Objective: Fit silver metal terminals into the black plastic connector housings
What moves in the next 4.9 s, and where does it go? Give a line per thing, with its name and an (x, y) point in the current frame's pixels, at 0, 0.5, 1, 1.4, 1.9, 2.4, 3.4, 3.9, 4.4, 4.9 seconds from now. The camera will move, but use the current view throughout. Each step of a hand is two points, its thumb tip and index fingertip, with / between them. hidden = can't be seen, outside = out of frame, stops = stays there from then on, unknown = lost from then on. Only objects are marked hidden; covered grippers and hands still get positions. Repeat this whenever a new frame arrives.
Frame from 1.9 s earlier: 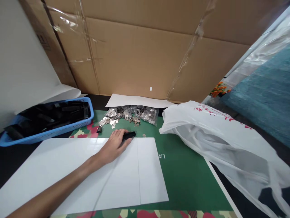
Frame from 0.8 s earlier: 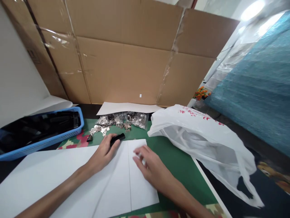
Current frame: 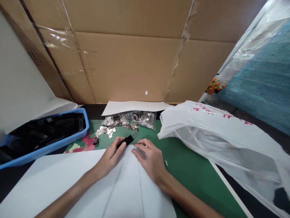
black plastic connector housing: (126, 141) (125, 141) (128, 143) (124, 143) (129, 158) (129, 155) (131, 156) stops
small white label sticker: hidden hidden hidden (138, 145) (133, 150) (136, 148) (133, 153) (135, 151) (134, 151) (134, 153)
left hand: (125, 142)/(127, 142) (125, 143)/(127, 142) (125, 144)/(128, 145) (122, 140)/(128, 148) (128, 147)/(126, 158) (130, 158)/(130, 150) (132, 159)/(130, 151) (132, 159)/(130, 152) (130, 156)/(132, 149) (130, 156)/(131, 152)
right hand: (134, 151)/(133, 146) (134, 149)/(133, 145) (135, 150)/(132, 150) (143, 148)/(140, 145) (138, 153)/(135, 149) (139, 149)/(137, 146) (136, 154)/(134, 150) stops

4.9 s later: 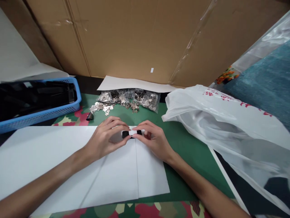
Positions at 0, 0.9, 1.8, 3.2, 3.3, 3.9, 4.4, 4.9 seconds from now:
black plastic connector housing: (131, 134) (133, 132) (129, 133) (128, 126) (130, 127) (129, 132) (127, 133) (126, 135)
right hand: (135, 135)/(133, 130) (137, 134)/(134, 130) (136, 134)/(131, 132) (143, 126)/(144, 124) (143, 126)/(143, 125) (141, 126)/(139, 127) (137, 130)/(133, 131) (134, 136)/(132, 121)

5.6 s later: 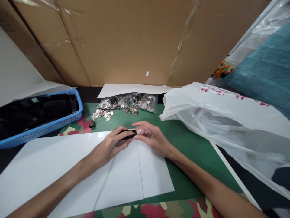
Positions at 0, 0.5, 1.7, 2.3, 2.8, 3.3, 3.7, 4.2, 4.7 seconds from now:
black plastic connector housing: (127, 134) (124, 135) (125, 140) (123, 137) (108, 125) (108, 131) (111, 131) (118, 127) (118, 131)
small white label sticker: hidden hidden hidden (124, 136) (108, 124) (108, 133) (111, 133) (114, 131) (118, 129)
left hand: (129, 140)/(135, 135) (131, 135)/(133, 133) (129, 142)/(133, 133) (127, 140)/(127, 132) (107, 118)/(119, 125) (104, 121)/(111, 133) (109, 121)/(112, 136) (117, 123)/(116, 125) (128, 133)/(125, 125)
right hand: (134, 137)/(132, 127) (135, 137)/(129, 129) (137, 134)/(133, 135) unknown

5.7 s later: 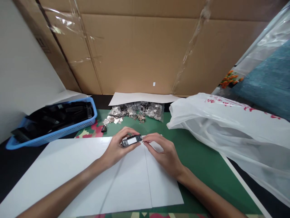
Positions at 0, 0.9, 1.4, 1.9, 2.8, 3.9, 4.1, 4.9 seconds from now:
black plastic connector housing: (132, 140) (135, 142) (135, 144) (136, 144) (136, 148) (138, 149) stops
left hand: (139, 142)/(138, 135) (137, 136)/(138, 136) (142, 146)/(139, 137) (142, 148)/(142, 140) (142, 151)/(141, 145) (142, 153)/(138, 148) (141, 153)/(137, 150) (141, 154)/(135, 151)

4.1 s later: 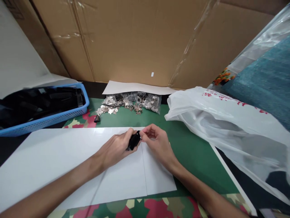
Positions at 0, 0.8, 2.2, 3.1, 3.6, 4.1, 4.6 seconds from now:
black plastic connector housing: (134, 140) (134, 141) (134, 137) (136, 142) (137, 143) (136, 143) (130, 132)
left hand: (137, 143)/(133, 140) (137, 144)/(131, 142) (136, 141)/(137, 134) (135, 146)/(135, 144) (136, 148)/(135, 144) (136, 147)/(134, 144) (137, 128)/(135, 134)
right hand: (141, 132)/(143, 134) (141, 132)/(140, 134) (142, 131)/(141, 135) (143, 137)/(144, 142) (144, 137)/(142, 142) (142, 138)/(143, 142) (142, 138)/(139, 128)

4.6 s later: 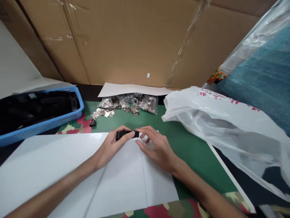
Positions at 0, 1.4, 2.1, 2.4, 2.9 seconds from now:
black plastic connector housing: (127, 135) (130, 140) (132, 138) (134, 138) (163, 129)
left hand: (134, 132)/(132, 137) (133, 133)/(137, 135) (136, 136)/(127, 133) (135, 132)/(126, 140) (119, 119)/(118, 119)
right hand: (139, 141)/(136, 131) (140, 140)/(138, 130) (135, 148)/(135, 132) (140, 142)/(139, 130) (169, 119)/(169, 127)

